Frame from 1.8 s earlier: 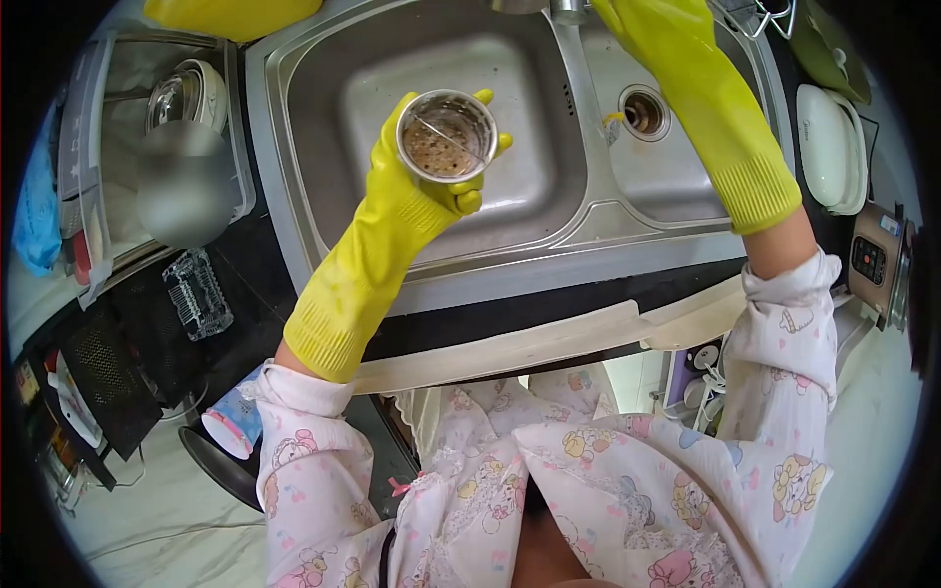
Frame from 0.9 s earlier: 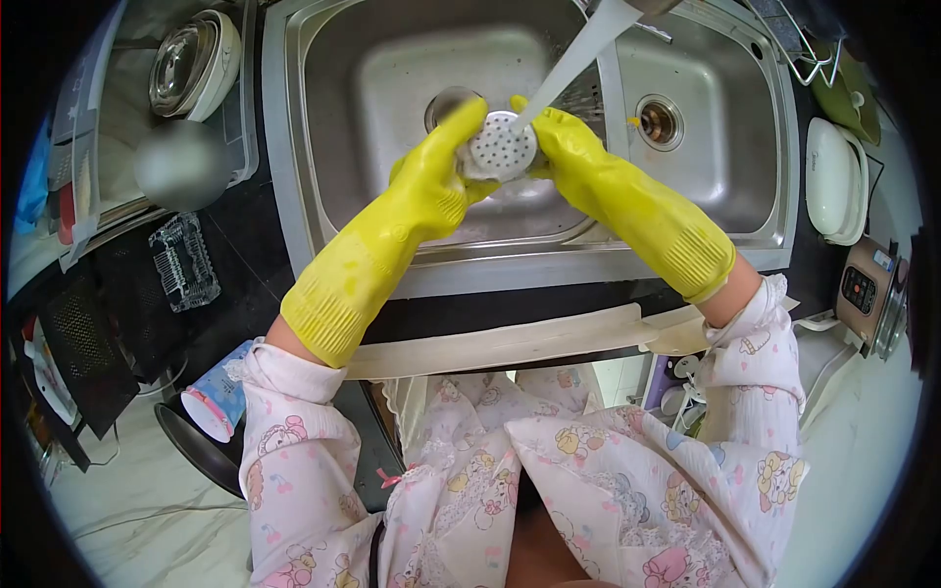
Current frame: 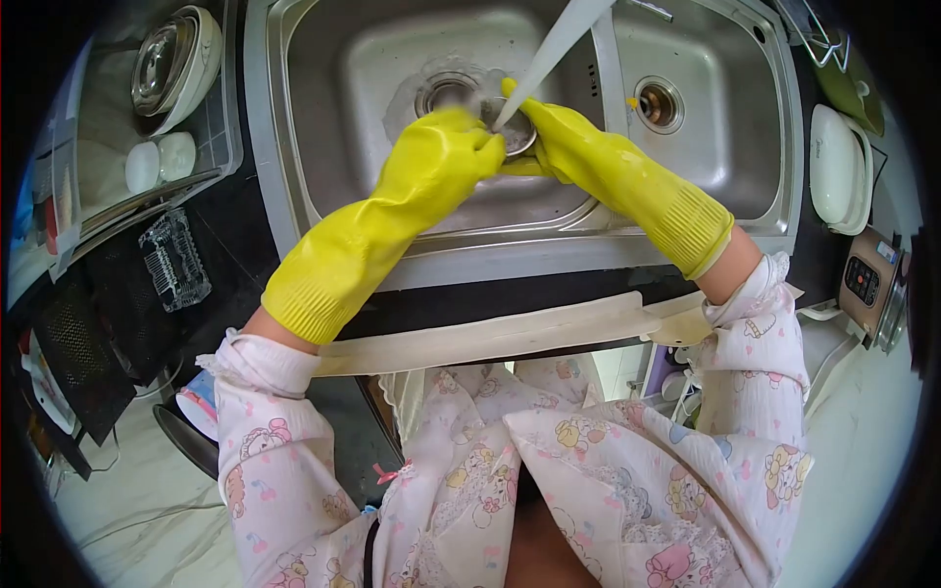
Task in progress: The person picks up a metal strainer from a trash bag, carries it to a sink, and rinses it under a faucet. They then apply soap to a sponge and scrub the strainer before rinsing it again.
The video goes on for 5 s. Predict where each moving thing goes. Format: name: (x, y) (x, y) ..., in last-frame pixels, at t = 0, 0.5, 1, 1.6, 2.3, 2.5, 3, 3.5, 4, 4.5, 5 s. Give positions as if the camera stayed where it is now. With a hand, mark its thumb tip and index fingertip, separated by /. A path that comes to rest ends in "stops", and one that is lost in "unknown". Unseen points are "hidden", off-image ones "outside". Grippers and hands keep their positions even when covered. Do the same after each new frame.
metal sink strainer basket: (509, 126) (496, 111) (515, 128) (485, 137) (463, 157) (442, 171) (419, 194) (423, 188) stops
yellow and gray sponge: (631, 104) (631, 104) (631, 104) (631, 104) (631, 104) (631, 104) (709, 108) (659, 110) (656, 108) (654, 100) (642, 84)
left hand: (483, 161)/(497, 142) (520, 146)/(475, 79) (522, 134)/(521, 100) (477, 85)/(504, 115) (489, 166)/(473, 126) (467, 179)/(450, 136) (439, 203)/(416, 154) stops
right hand: (510, 88)/(487, 115) (517, 101)/(494, 131) (529, 97)/(510, 120) (504, 124)/(494, 134) (660, 130)/(633, 127) (673, 132)/(669, 112) (702, 120)/(701, 110) (656, 119)/(649, 103) (646, 114)/(645, 99) (653, 100)/(644, 93) (627, 98)/(627, 96)

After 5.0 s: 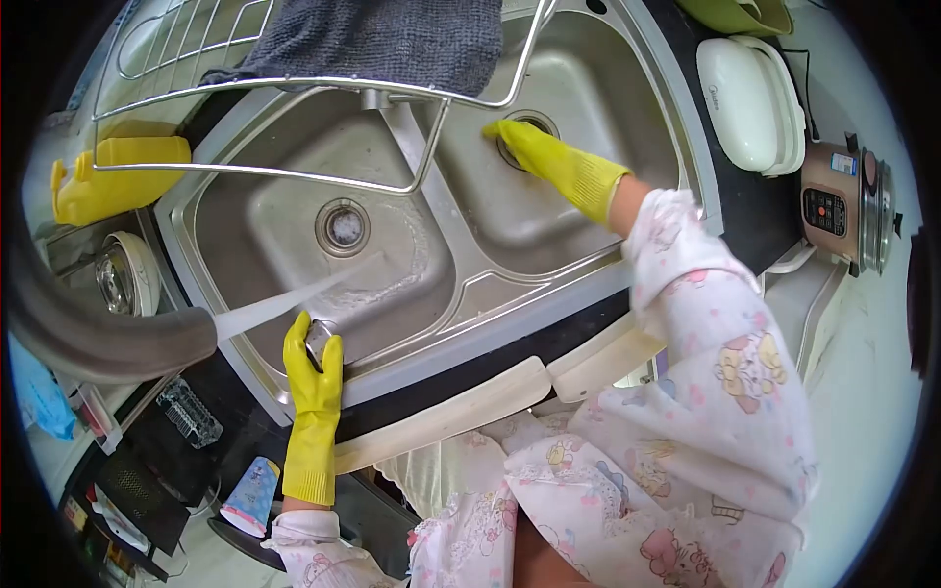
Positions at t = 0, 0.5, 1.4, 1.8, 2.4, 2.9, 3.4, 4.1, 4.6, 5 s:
metal sink strainer basket: (319, 341) (316, 344) (316, 346) (309, 347) (151, 447) (305, 511) (678, 312) (647, 169) (321, 397) (319, 379)
yellow and gray sponge: (494, 132) (518, 133) (520, 135) (514, 135) (516, 135) (513, 144) (514, 130) (531, 126) (567, 192) (552, 95)
curved metal faucet: (66, 331) (66, 331) (66, 331) (66, 331) (73, 369) (26, 292) outside (693, 11) (774, 10) (774, 10)
left hand: (333, 343)/(304, 318) (330, 344)/(302, 320) (319, 343)/(298, 321) (313, 338)/(293, 321) (109, 422)/(108, 357) (278, 484)/(185, 283) (781, 226)/(521, 109) (714, 226)/(559, 56) (313, 385)/(269, 339) (310, 366)/(296, 338)
right hand: (488, 151)/(496, 143) (516, 166)/(512, 142) (534, 157)/(535, 151) (501, 136)/(503, 139) (535, 137)/(523, 130) (507, 139)/(507, 146) (544, 138)/(545, 139) (537, 127)/(523, 133) (587, 204)/(557, 174) (539, 153)/(523, 102)

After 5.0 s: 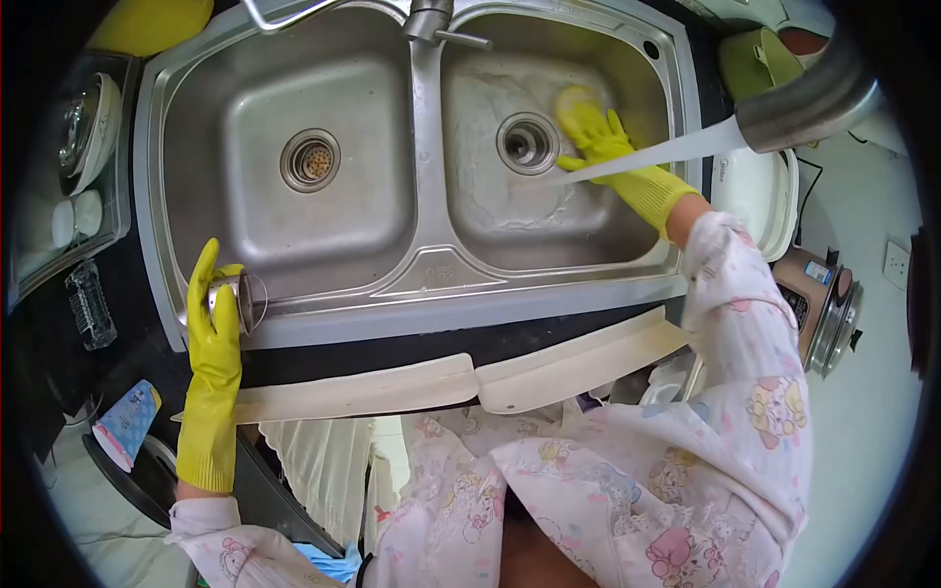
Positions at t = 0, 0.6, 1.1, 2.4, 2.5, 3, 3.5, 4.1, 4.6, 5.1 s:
metal sink strainer basket: (229, 304) (236, 290) (237, 286) (240, 283) (238, 284) (236, 284) (240, 282) (243, 279) stops
yellow and gray sponge: (575, 109) (519, 141) (521, 141) (559, 81) (601, 118) (509, 169) (525, 191) (553, 243) (557, 194) (537, 193)
left hand: (225, 286)/(222, 249) (219, 277)/(221, 246) (225, 272)/(222, 243) (224, 271)/(226, 243) (223, 272)/(226, 243) (228, 272)/(225, 243) (229, 268)/(226, 241) stops
right hand: (534, 160)/(541, 107) (516, 188)/(521, 158) (545, 184)/(518, 149) (565, 114)/(549, 87) (585, 148)/(576, 126) (521, 160)/(507, 160) (521, 157)/(525, 173) (565, 255)/(549, 242) (543, 180)/(534, 186) (526, 178)/(515, 180)

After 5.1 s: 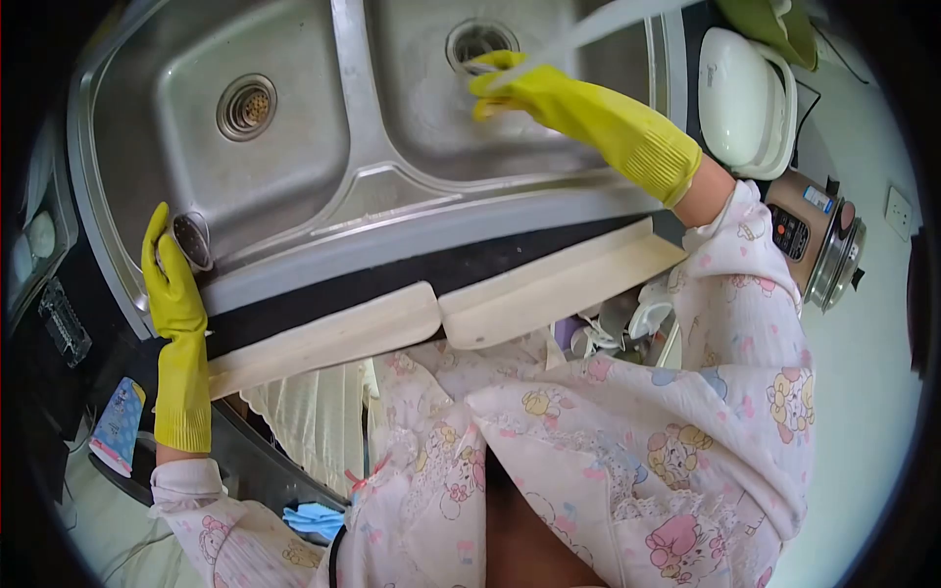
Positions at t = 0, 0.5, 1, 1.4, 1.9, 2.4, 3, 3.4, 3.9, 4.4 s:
yellow and gray sponge: (493, 97) (572, 134) (398, 71) (424, 149) outside outside outside (578, 47) (474, 75) (605, 142)
right hand: (477, 82)/(465, 86) (572, 130)/(553, 123) (401, 56)/(401, 54) (402, 112)/(400, 111) (441, 11)/outside (445, 18)/outside outside (577, 68)/(570, 55) (454, 47)/(467, 66) (628, 136)/(614, 130)

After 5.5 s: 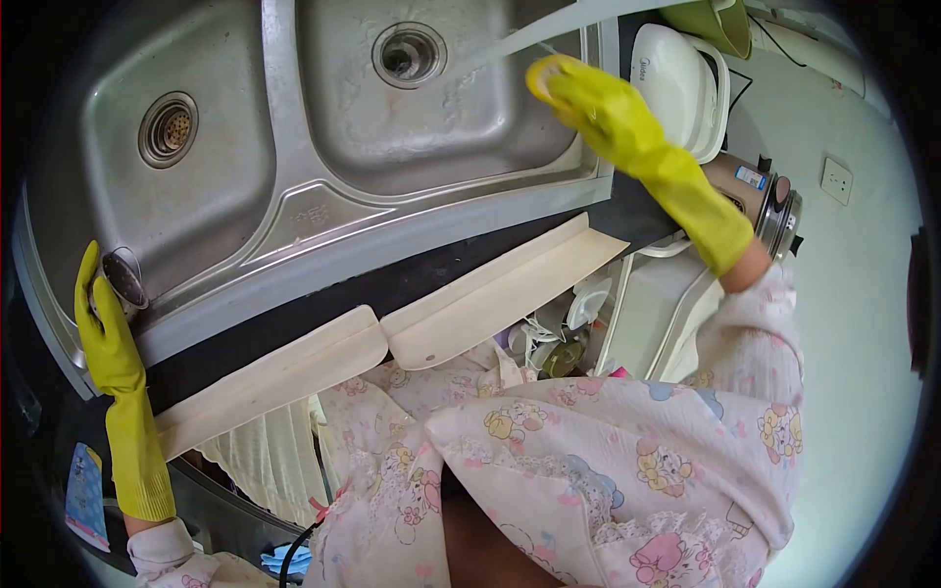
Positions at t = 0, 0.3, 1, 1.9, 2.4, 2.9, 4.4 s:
metal sink strainer basket: (119, 282) (119, 282) (118, 281) (119, 282) (121, 280) (122, 278) (329, 111)
yellow and gray sponge: (547, 78) (579, 157) (464, 83) (394, 54) (458, 136) (316, 121) (476, 128)
beige splash guard strip: (503, 294) (505, 301) (458, 297) stops
right hand: (562, 111)/(544, 89) (581, 191)/(572, 160) (477, 81)/(471, 74) (397, 62)/(377, 53) (468, 158)/(446, 150) (299, 163)/(310, 93) (444, 90)/(441, 60)

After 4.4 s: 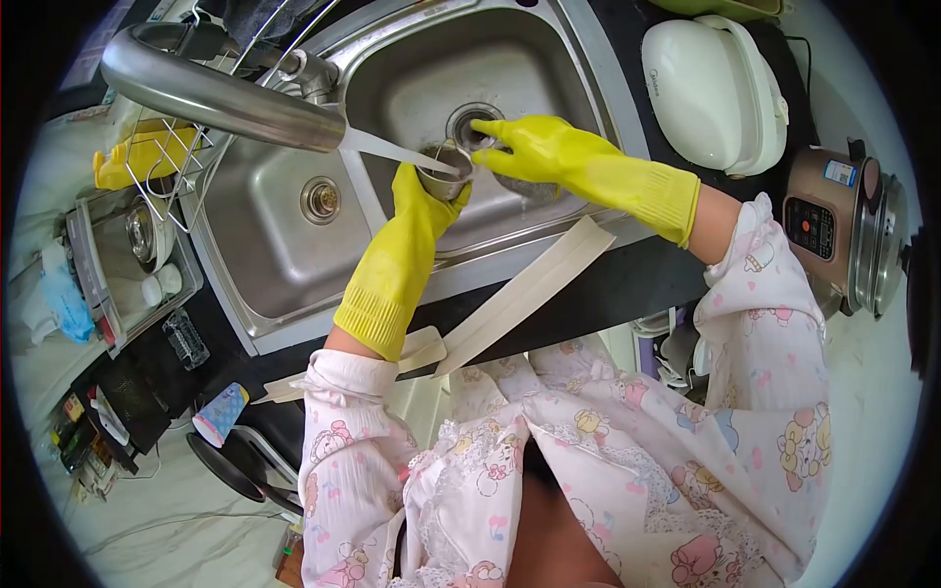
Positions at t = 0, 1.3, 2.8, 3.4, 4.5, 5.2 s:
metal sink strainer basket: (443, 171) (481, 131) (481, 131) (481, 131) hidden hidden
metal sink strainer basket: (321, 200) hidden (323, 192) (385, 196) (260, 270) (163, 174)
yellow and gray sponge: (522, 176) (513, 136) (502, 84) (563, 122) (208, 219) (138, 149)
curved metal faucet: (154, 73) (297, 87) (125, 63) stops
left hand: (413, 152)/(437, 149) (273, 145)/(247, 97) (303, 204)/(305, 205) (311, 212)/(377, 191) (210, 285)/(224, 269) (115, 186)/(131, 169)
right hand: (481, 157)/(489, 130) (484, 121)/(497, 110) (497, 57)/(499, 55) (584, 98)/(565, 86) (187, 207)/(202, 187) (108, 148)/(140, 125)

